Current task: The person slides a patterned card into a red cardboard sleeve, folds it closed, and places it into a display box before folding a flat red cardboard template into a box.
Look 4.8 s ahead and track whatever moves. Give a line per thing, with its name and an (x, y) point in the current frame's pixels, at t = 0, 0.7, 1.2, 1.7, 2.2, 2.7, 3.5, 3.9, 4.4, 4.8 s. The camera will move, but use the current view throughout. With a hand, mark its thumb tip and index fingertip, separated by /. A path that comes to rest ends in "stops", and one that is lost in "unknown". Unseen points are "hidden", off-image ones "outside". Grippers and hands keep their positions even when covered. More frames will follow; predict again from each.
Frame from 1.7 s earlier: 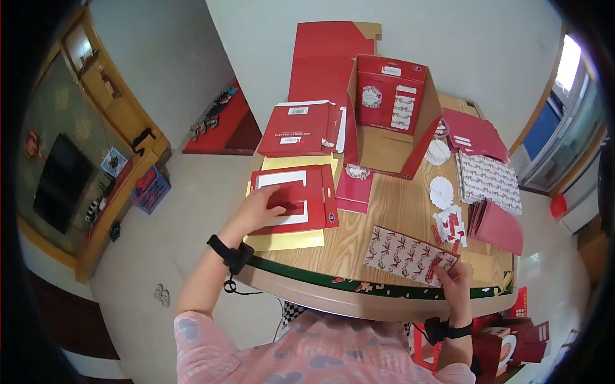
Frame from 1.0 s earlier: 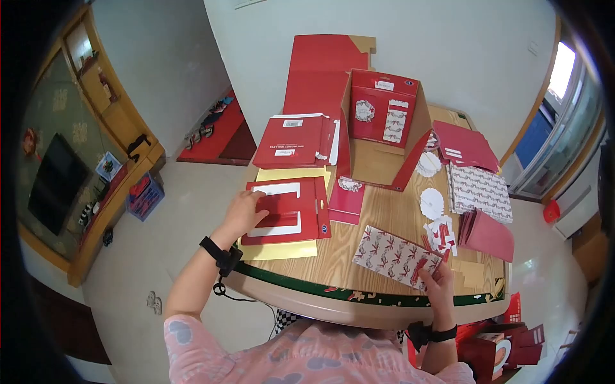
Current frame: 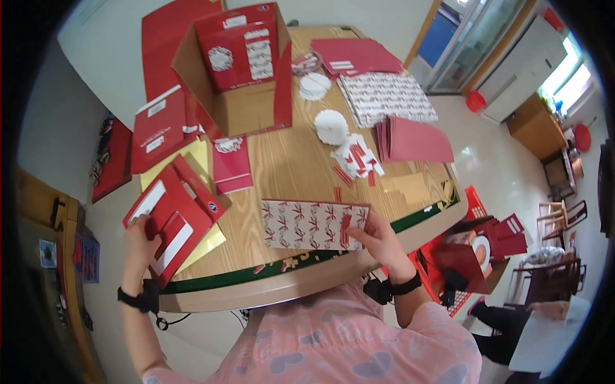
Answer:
red cardboard sleeve with windows: (175, 219) (238, 250) (244, 247) (239, 253) (235, 256) (236, 251) (211, 225) (207, 219) (207, 219) (214, 219)
white card with ribbon pattern: (315, 226) (326, 223) (327, 226) (331, 223) (314, 250) (289, 259) (251, 253) (246, 253) stops
left hand: (155, 236)/(149, 217) (225, 275)/(219, 247) (228, 273)/(226, 246) (230, 276)/(226, 247) (232, 277)/(230, 249) (234, 277)/(231, 249) (166, 267)/(171, 252) (165, 269)/(169, 250) (165, 268)/(170, 250) (171, 267)/(176, 249)
right hand: (350, 229)/(345, 212) (360, 225)/(357, 208) (357, 228)/(354, 212) (362, 223)/(358, 208) (335, 238)/(326, 231) (311, 246)/(301, 238) (291, 234)/(279, 223) (288, 232)/(279, 218) (295, 242)/(285, 223) (290, 239)/(284, 225)

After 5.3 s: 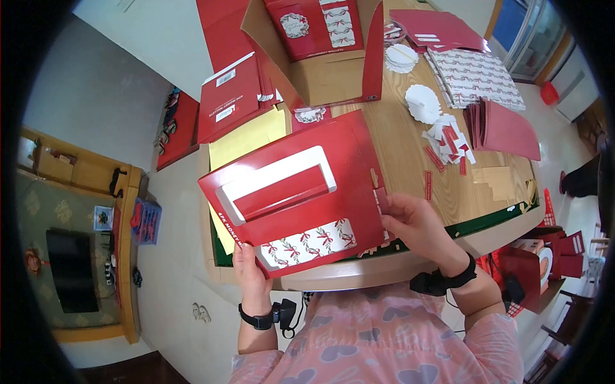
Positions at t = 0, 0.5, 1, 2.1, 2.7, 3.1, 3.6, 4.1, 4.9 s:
red cardboard sleeve with windows: (296, 197) (302, 201) (297, 203) (303, 204) (280, 192) (274, 292) (296, 299) (292, 298) (284, 300)
white card with ribbon pattern: (320, 240) (323, 243) (318, 250) (323, 252) (297, 248) hidden hidden hidden hidden
left hand: (244, 243)/(248, 223) (238, 242)/(250, 223) (228, 245)/(246, 225) (279, 255)/(266, 236) (277, 259)/(258, 234) (259, 252)/(257, 226) (262, 264)/(274, 246) (267, 260)/(278, 244) (249, 282)/(263, 268)
right hand: (380, 218)/(374, 209) (379, 221)/(368, 211) (380, 226)/(368, 220) (375, 227)/(360, 220) (378, 238)/(367, 217) (374, 302)/(350, 290) (381, 312)/(359, 296) (372, 308)/(338, 296) (375, 310)/(347, 295)

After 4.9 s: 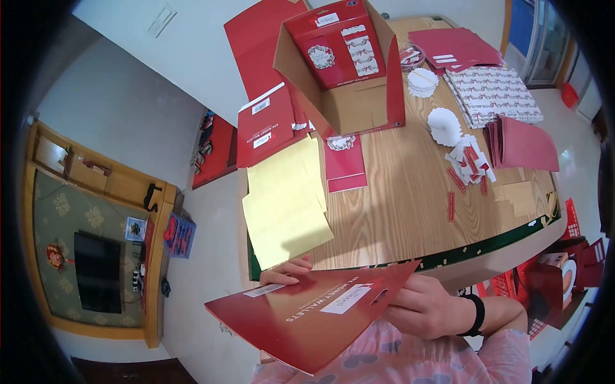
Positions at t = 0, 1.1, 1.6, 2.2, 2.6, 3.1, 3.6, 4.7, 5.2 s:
red cardboard sleeve with windows: (312, 307) (320, 304) (312, 253) (296, 222) (269, 213) stops
white card with ribbon pattern: hidden hidden hidden (309, 257) (272, 227) stops
left hand: (282, 292)/(295, 281) (279, 286)/(301, 281) (303, 288)/(292, 259) (274, 261)/(270, 249) (244, 242)/(239, 232) (313, 178)/(310, 167) (333, 156)/(327, 154) (338, 167)/(346, 165) (336, 187)/(346, 181)
right hand: (392, 318)/(367, 302) (396, 327)/(383, 314) (390, 291)/(379, 273) (360, 287)/(338, 255) (399, 264)/(382, 235) (371, 215)/(357, 191) (375, 205)/(362, 184) (384, 188)/(373, 167) (482, 161)/(479, 123)

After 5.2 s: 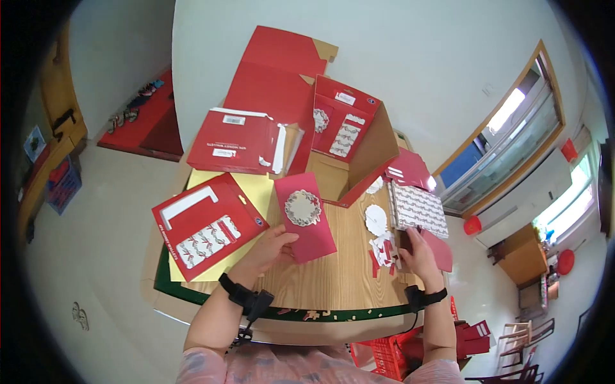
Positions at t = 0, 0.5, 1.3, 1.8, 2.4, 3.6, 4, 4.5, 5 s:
red card with white wreath: (305, 217) (310, 223) (324, 237) (318, 236) (273, 203) (300, 220) (297, 218) (299, 223) (326, 239)
red card with white wreath: (291, 232) (291, 232) (291, 232) (291, 232) (317, 216) (337, 233) (332, 285) (370, 256) (366, 221)
plain dark red envelope: (438, 252) (439, 249) (451, 246) (351, 213) (284, 183) (320, 198) (315, 194) (275, 180) (316, 199)
left hand: (296, 233)/(303, 231) (301, 241)/(308, 239) (312, 249)/(320, 245) (308, 243)/(309, 228) (266, 211)/(269, 198) (288, 226)/(296, 216) (285, 224)/(291, 210) (296, 234)/(299, 216) (310, 244)/(313, 222)
right hand: (402, 251)/(410, 227) (417, 262)/(427, 237) (455, 248)/(456, 235) (347, 212)/(338, 204) (318, 244)/(317, 230) (330, 255)/(331, 226) (326, 310)/(322, 274) (384, 259)/(378, 252) (367, 233)/(365, 218)

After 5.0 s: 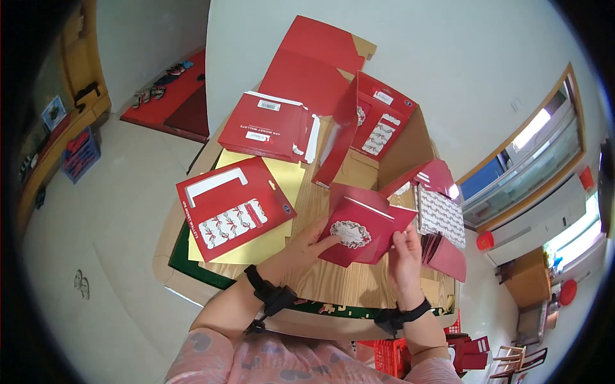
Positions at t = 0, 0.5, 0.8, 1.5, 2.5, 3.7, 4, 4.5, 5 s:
red card with white wreath: (356, 233) (351, 249) (352, 249) (347, 257) (355, 259) (385, 284) (380, 282) (371, 282) (373, 290)
red card with white wreath: (399, 220) (363, 230) (366, 232) hidden hidden hidden hidden hidden hidden
plain dark red envelope: (354, 192) (340, 224) hidden hidden hidden hidden hidden hidden hidden
left hand: (340, 237)/(345, 215) (346, 258)/(343, 206) (347, 254)/(347, 222) (346, 252)/(352, 233) (328, 256)/(333, 248) (363, 284)/(366, 276) (358, 278)/(360, 275) (344, 281)/(345, 279) (352, 295)/(356, 284)
right hand: (398, 233)/(396, 217) (352, 255)/(374, 223) (353, 259)/(372, 229) (369, 259)/(376, 234) (372, 275)/(375, 258) (402, 291)/(403, 278) (399, 289)/(398, 278) (390, 290)/(390, 280) (391, 294)/(390, 283)

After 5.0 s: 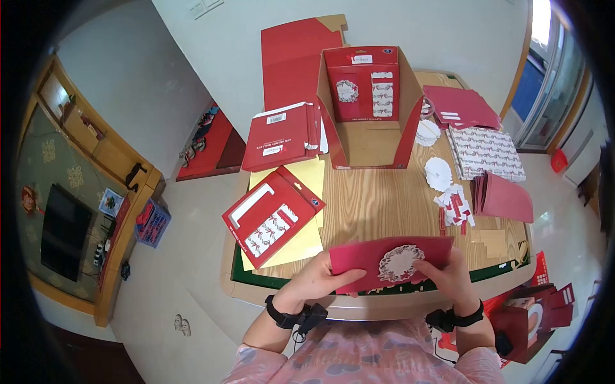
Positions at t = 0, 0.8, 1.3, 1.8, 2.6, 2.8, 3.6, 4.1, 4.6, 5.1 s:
red cardboard sleeve with windows: (272, 215) (272, 216) (320, 238) (341, 264) (346, 270) (345, 267) (347, 263) (335, 251) (338, 260) (340, 259)
white card with ribbon pattern: (271, 229) (273, 230) (315, 270) (337, 296) (342, 302) (346, 301) (348, 295) (327, 282) (330, 292) (333, 292)
red card with white wreath: (391, 263) (454, 232) (447, 239) (430, 253) (415, 258) (410, 258) (383, 253) (404, 250) (379, 246) (381, 246)
left hand: (363, 273)/(371, 259) (261, 226)/(257, 207) (298, 259)/(303, 235) (321, 282)/(331, 262) (329, 290)/(345, 268) (329, 291)/(346, 270) (332, 285)/(353, 267) (283, 244)/(277, 222) (280, 243)/(287, 239) (283, 243)/(289, 237)
right hand: (416, 264)/(414, 251) (476, 250)/(486, 233) (467, 251)/(469, 238) (453, 260)/(452, 248) (436, 263)/(434, 250) (432, 265)/(430, 250) (412, 264)/(409, 250) (418, 254)/(413, 241) (420, 244)/(421, 232) (423, 246)/(419, 233)

